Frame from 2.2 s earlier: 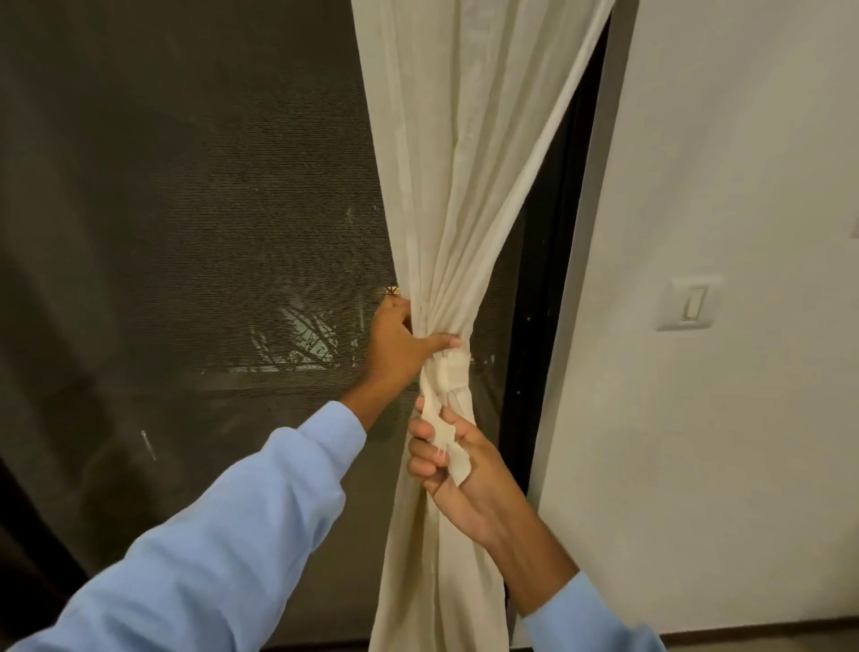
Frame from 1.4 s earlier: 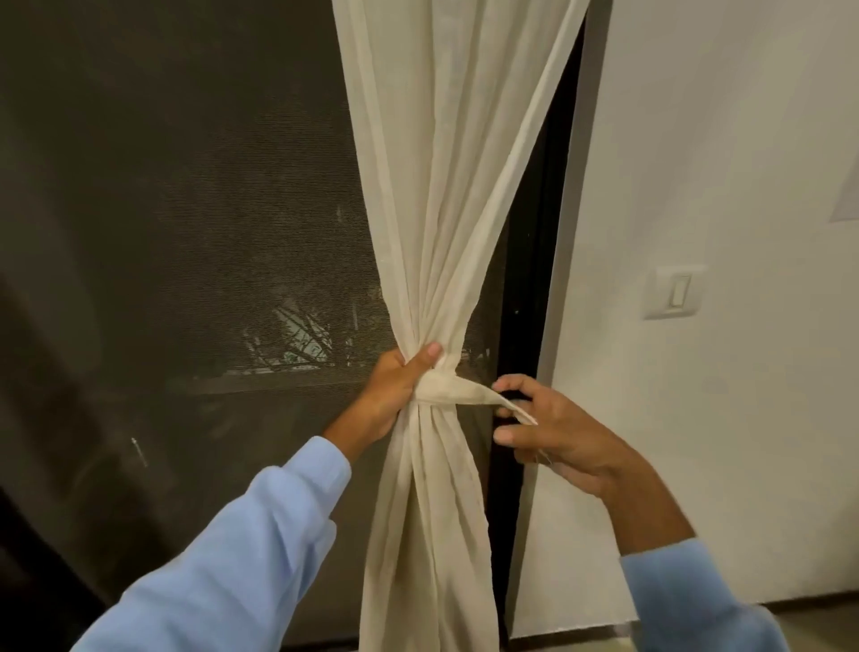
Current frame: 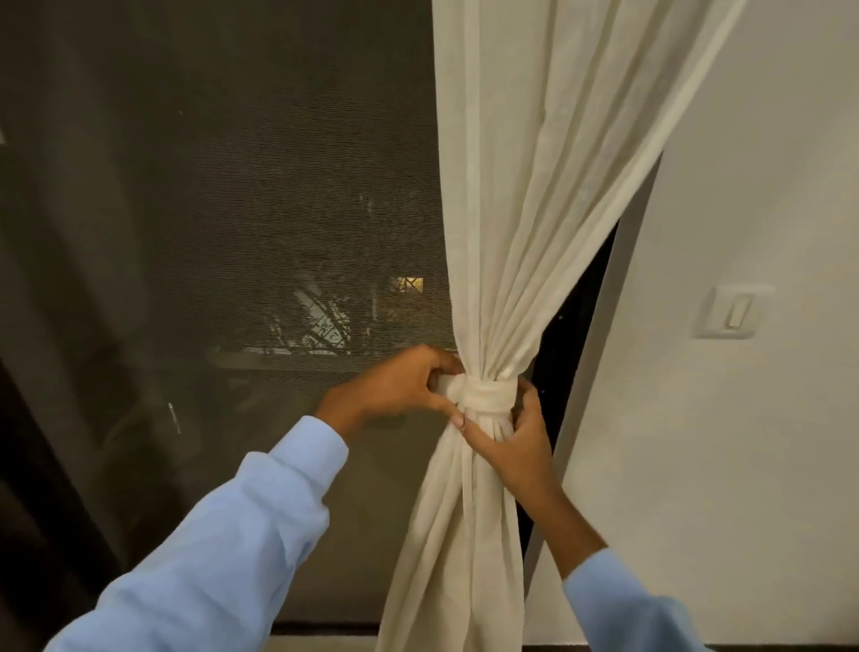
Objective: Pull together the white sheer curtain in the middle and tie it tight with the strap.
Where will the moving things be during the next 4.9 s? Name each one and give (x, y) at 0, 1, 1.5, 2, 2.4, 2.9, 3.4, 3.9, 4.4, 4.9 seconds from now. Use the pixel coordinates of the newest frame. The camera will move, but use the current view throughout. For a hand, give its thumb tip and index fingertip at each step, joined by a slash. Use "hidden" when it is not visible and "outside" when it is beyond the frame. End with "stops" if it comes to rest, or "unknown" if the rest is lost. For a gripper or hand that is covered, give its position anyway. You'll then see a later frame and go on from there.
white sheer curtain: (499, 302) (504, 294) (507, 294) (513, 292) (503, 286) (500, 287) (503, 285) (507, 291) (510, 301) (504, 307)
white fabric tie strap: (483, 394) (495, 378) (502, 380) (500, 378) (490, 370) (479, 384) (477, 369) (483, 363) stops
left hand: (468, 422)/(477, 391) (494, 372)/(502, 353) (498, 374)/(484, 365) (483, 379)/(485, 377) (486, 376)/(475, 381) (479, 401)/(471, 379) (478, 386)/(465, 342) (479, 408)/(490, 408) (460, 434)/(464, 452) (471, 489)/(460, 504)
right hand: (456, 419)/(502, 370) (492, 404)/(486, 398) (503, 407)/(493, 399) (518, 366)/(505, 358) (499, 349)/(491, 345) (494, 391)/(490, 373) (490, 380)/(487, 367) (493, 412)/(499, 399) (485, 441)/(494, 450) (483, 487)/(513, 448)

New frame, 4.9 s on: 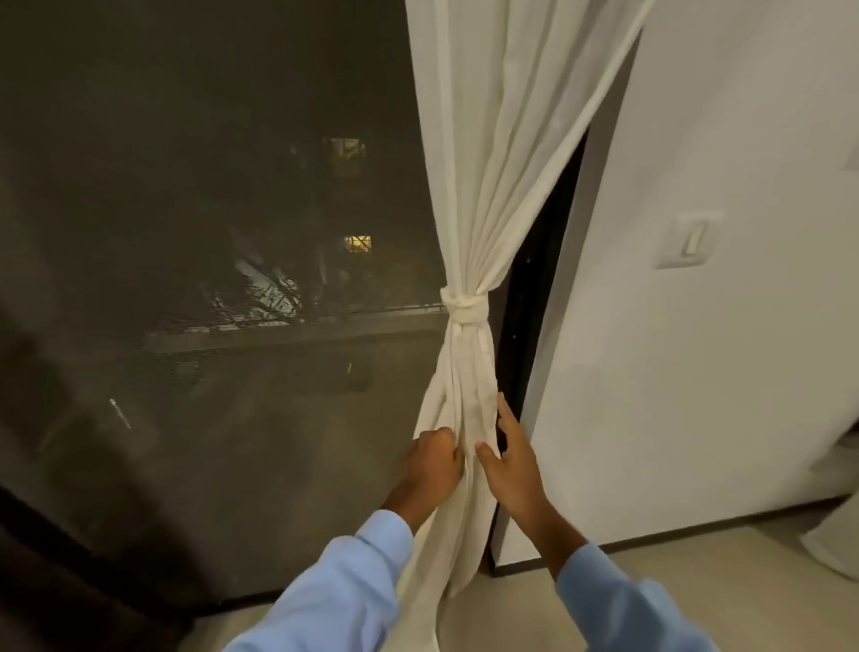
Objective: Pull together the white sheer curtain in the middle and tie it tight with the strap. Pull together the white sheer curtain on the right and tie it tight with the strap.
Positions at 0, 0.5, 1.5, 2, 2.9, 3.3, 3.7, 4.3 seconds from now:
white sheer curtain: (476, 255) (459, 257) hidden hidden hidden hidden hidden hidden
white sheer curtain: (838, 538) (838, 538) (838, 538) (838, 538) (838, 538) (838, 538) (838, 538) outside
left hand: (461, 441)/(451, 457) (583, 473)/(575, 473) outside outside outside outside outside outside
right hand: (474, 438)/(499, 396) (576, 483)/(601, 456) outside outside outside outside outside outside

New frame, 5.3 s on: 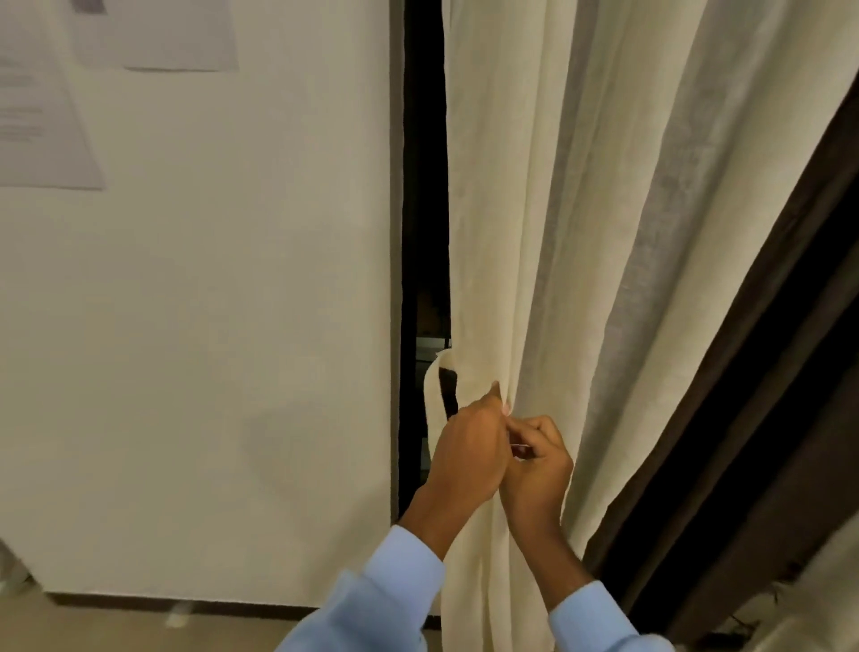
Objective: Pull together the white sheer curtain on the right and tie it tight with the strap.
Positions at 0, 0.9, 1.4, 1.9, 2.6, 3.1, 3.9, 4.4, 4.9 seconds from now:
white sheer curtain: (557, 296) (620, 270) (606, 260) (574, 285) (569, 261) (564, 254) (556, 288) (557, 290) (564, 289)
left hand: (509, 413)/(503, 410) (504, 398)/(510, 414) (528, 389)/(528, 394) (506, 392)/(501, 394) (471, 414)/(464, 401) (477, 414)/(475, 409) (510, 421)/(501, 418) (504, 409)/(496, 419) (483, 413)/(489, 434)
right hand: (495, 432)/(494, 418) (560, 382)/(604, 357) (528, 405)/(529, 408) (495, 423)/(491, 428) (559, 372)/(602, 356) (566, 399)/(575, 399) (494, 452)/(496, 440) (575, 423)/(596, 407) (648, 396)/(666, 399)

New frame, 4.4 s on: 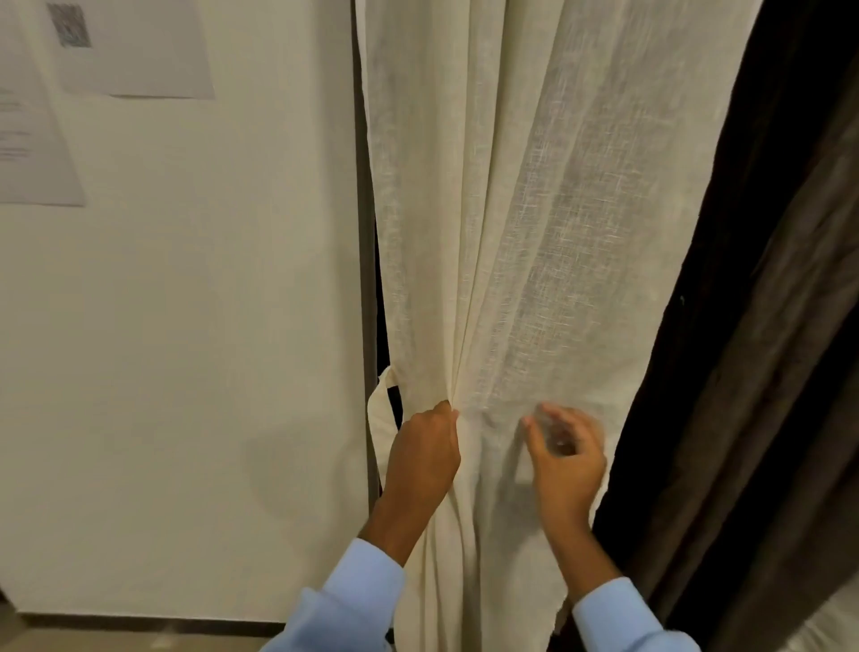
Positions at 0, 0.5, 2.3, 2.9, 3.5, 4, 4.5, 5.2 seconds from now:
white sheer curtain: (503, 296) (511, 296) (475, 291) (468, 308) (463, 311) (463, 314) (468, 325) (485, 311)
white fabric tie strap: (380, 423) (380, 423) (380, 423) (442, 426) (466, 429) (486, 465) (507, 473) (493, 478)
left hand: (456, 408)/(452, 419) (439, 413)/(445, 432) (484, 438)/(483, 438) (426, 409)/(442, 424) (455, 421)/(474, 422) (481, 430)/(497, 422) (475, 431)/(495, 423) (527, 360)/(454, 303)
right hand: (525, 421)/(543, 405) (592, 394)/(609, 397) (471, 387)/(473, 370) (486, 405)/(476, 376) (458, 438)/(467, 381) (446, 445)/(463, 391) (475, 424)/(472, 405) (455, 435)/(464, 432)

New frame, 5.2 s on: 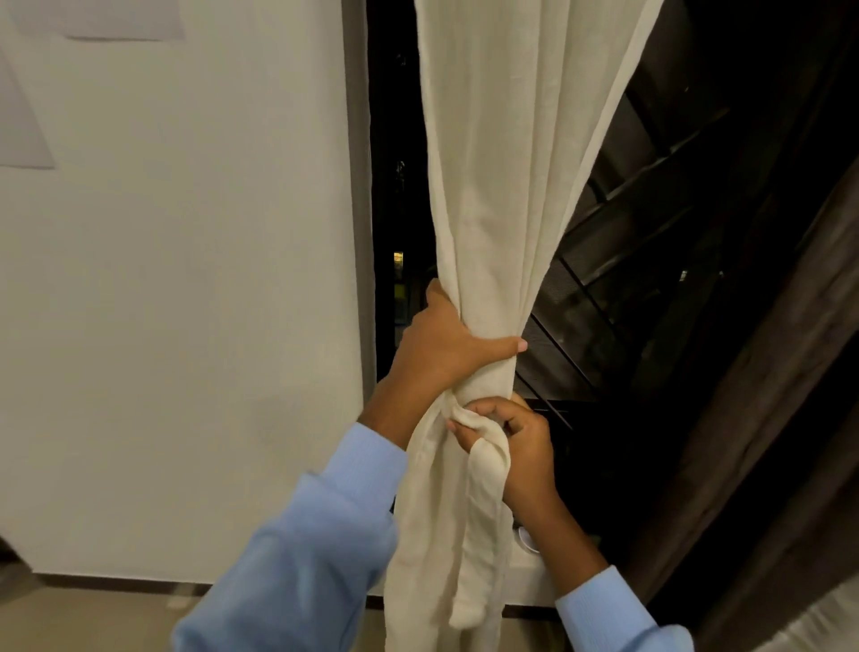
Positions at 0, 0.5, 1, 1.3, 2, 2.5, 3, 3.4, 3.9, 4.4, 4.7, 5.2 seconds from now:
white sheer curtain: (486, 289) (475, 281) (481, 278) (494, 279) (484, 291) (487, 297) (501, 301) (507, 301) (491, 292) (482, 286) (489, 289) (521, 298)
white fabric tie strap: (487, 484) (533, 451) (548, 410) (517, 383) (463, 398) (480, 402) (452, 378) (473, 479) (492, 444) (557, 395) (511, 388) (507, 411)
left hand: (532, 345)/(452, 280) (469, 336)/(467, 305) (476, 337)/(473, 299) (513, 369)/(490, 311) (503, 358)/(483, 316) (476, 399)/(481, 377) (435, 365)/(435, 368) (494, 400)/(484, 414) (503, 360)/(461, 335) (482, 357)/(470, 338) (485, 368)/(483, 353) (495, 392)/(512, 365)
right hand: (450, 424)/(461, 422) (498, 398)/(486, 396) (527, 398)/(520, 394) (516, 369)/(514, 365) (485, 373)/(463, 364) (452, 410)/(476, 378) (477, 402)/(511, 379) (478, 408)/(516, 392) (495, 405)/(494, 397) (546, 388)/(535, 376) (539, 371)/(530, 357) (492, 397)/(492, 380)

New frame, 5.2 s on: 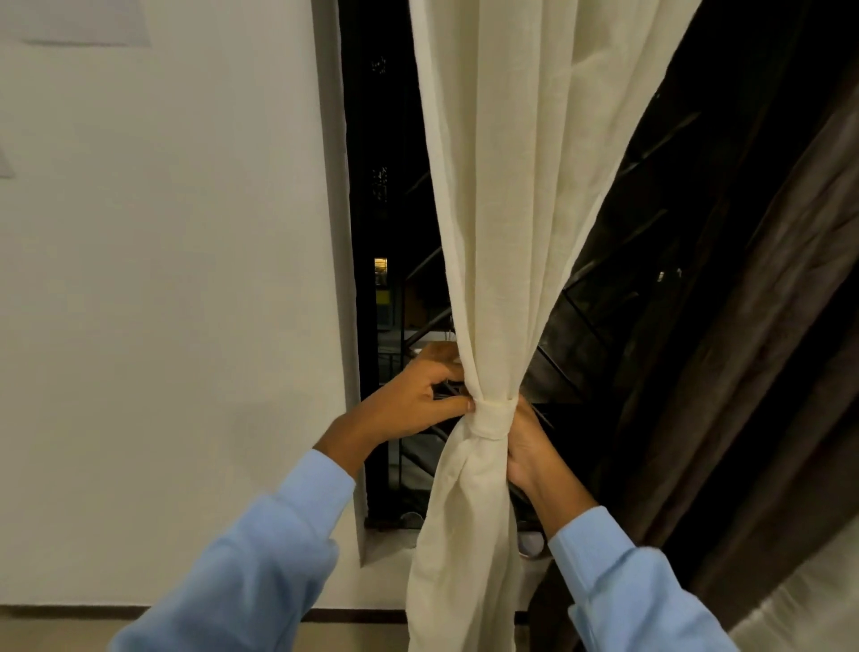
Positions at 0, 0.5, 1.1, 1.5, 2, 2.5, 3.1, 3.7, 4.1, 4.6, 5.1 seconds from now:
white sheer curtain: (501, 302) (497, 303) (503, 305) (500, 307) (484, 310) (480, 303) (464, 307) (471, 310) (481, 305) (469, 299) (476, 295)
white fabric tie strap: (490, 417) (478, 399) (499, 402) (500, 396) (499, 398) (493, 380) (466, 389) (463, 406) (472, 402) (461, 397) (467, 396)
left hand: (476, 398)/(493, 370) (472, 389)/(458, 373) (490, 406)/(480, 413) (501, 397)/(499, 412) (491, 381)/(487, 365) (482, 370)/(482, 362) (465, 387)/(463, 379) (471, 430)/(471, 392) (476, 421)/(467, 397) (469, 417)/(457, 390) (480, 415)/(469, 383)
right hand: (475, 403)/(474, 386) (476, 415)/(501, 388) (488, 405)/(523, 402) (473, 418)/(501, 397) (521, 407)/(507, 392) (499, 375)/(496, 362) (477, 404)/(473, 368) (487, 399)/(470, 399) (491, 382)/(490, 374) (470, 415)/(470, 383) (474, 419)/(480, 394)

